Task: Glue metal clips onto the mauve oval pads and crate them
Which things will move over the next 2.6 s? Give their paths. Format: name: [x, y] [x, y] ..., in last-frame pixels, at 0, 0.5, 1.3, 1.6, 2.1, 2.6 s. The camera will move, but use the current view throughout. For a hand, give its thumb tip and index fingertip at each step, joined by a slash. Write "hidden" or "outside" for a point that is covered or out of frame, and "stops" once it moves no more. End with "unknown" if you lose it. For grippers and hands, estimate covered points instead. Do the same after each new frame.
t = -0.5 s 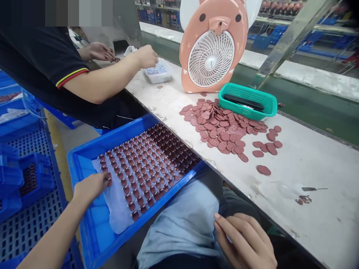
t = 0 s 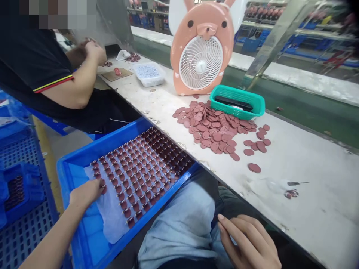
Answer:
mauve oval pad: hidden hidden hidden [237, 161] [224, 220] [203, 212]
metal clip: hidden hidden [302, 123] [302, 165] stops
right hand: [225, 222]/[220, 222] outside [297, 122]/[300, 122] [322, 154]/[314, 154] [226, 219]/[227, 217] [270, 199]/[316, 195]

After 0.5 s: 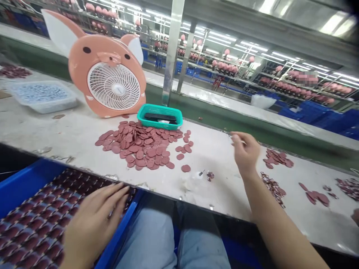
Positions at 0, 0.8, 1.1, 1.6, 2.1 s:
mauve oval pad: hidden hidden [169, 173] [160, 247] [136, 258]
metal clip: hidden [208, 126] [211, 156] stops
left hand: [134, 195]/[137, 184] [166, 162]/[167, 162] [165, 173]/[168, 170] [167, 262]/[165, 238] outside/[143, 245]
right hand: [233, 137]/[230, 136] [205, 126]/[207, 125] [214, 146]/[213, 147] [160, 246]/[167, 239] [197, 195]/[217, 176]

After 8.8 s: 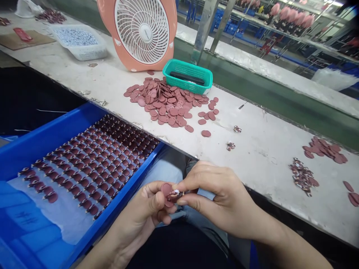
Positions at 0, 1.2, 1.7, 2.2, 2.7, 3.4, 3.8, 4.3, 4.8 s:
mauve oval pad: [167, 194] [166, 204] [167, 199] [166, 195] [160, 189] [154, 191] [155, 190] [143, 175] [154, 174]
metal clip: [176, 195] [175, 217] [175, 211] [172, 204] [166, 195] [158, 189] [158, 189] [146, 175] [172, 161]
left hand: [165, 192]/[172, 195] [166, 212]/[172, 202] [167, 206]/[173, 200] [166, 199]/[169, 205] [158, 192]/[166, 195] [143, 187]/[160, 188] [146, 187]/[158, 193] [141, 178]/[144, 179] [148, 181]/[150, 177]
right hand: [178, 199]/[173, 196] [179, 217]/[171, 216] [178, 212]/[170, 208] [176, 206]/[170, 204] [170, 200]/[162, 197] [165, 196]/[158, 183] [162, 196]/[155, 189] [156, 176]/[150, 170] [174, 167]/[173, 161]

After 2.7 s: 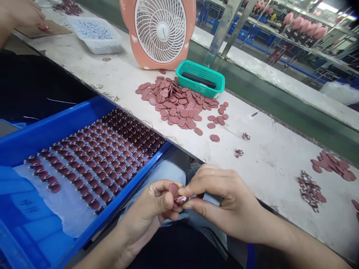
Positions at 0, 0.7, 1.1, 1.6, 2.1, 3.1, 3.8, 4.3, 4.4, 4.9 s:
mauve oval pad: [174, 192] [166, 192] [167, 192] [155, 175] [160, 174] [188, 188] [189, 192] [189, 199] stops
metal clip: [182, 200] [170, 192] [171, 191] [159, 176] [183, 164] [194, 163] [217, 183] [202, 200] [200, 199] [198, 202]
left hand: [174, 195]/[178, 198] [157, 189]/[170, 190] [159, 189]/[169, 195] [155, 179]/[154, 179] [154, 181]/[156, 177] [191, 185]/[192, 195] [191, 184]/[194, 184] [188, 190]/[195, 194] stops
right hand: [185, 204]/[178, 201] [180, 200]/[174, 185] [176, 199]/[169, 192] [168, 177]/[164, 171] [185, 169]/[185, 163] [191, 168]/[193, 162] [212, 191]/[213, 179] [205, 210]/[200, 198] [205, 208]/[199, 197] [204, 210]/[195, 199]

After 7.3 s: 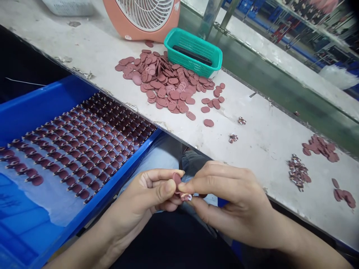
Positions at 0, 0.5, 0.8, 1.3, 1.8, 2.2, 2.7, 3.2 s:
mauve oval pad: [177, 182] [180, 186] [178, 183] [175, 178] [168, 186] [156, 171] [150, 166] [150, 141]
metal clip: [185, 197] [191, 207] [187, 200] [181, 192] [171, 188] [158, 166] [154, 164] [143, 152]
left hand: [179, 181]/[181, 177] [186, 187]/[187, 180] [184, 183]/[185, 178] [177, 178]/[180, 174] [166, 177]/[172, 178] [149, 168]/[158, 166] [147, 161]/[152, 168] [141, 156]/[138, 156]
right hand: [192, 195]/[178, 195] [196, 201]/[181, 202] [193, 195]/[178, 195] [188, 191]/[174, 192] [175, 199]/[164, 175] [172, 171]/[165, 159] [156, 171]/[149, 157] [154, 154]/[147, 146]

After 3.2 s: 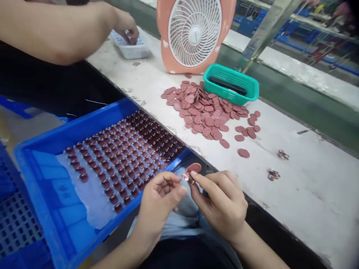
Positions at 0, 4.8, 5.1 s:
mauve oval pad: [194, 169] hidden [120, 190]
metal clip: [188, 179] hidden [119, 187]
translucent glue bottle: [279, 140] [307, 167] outside
right hand: [196, 181]/[193, 175] [285, 170]/[293, 158] [344, 257]/[316, 216]

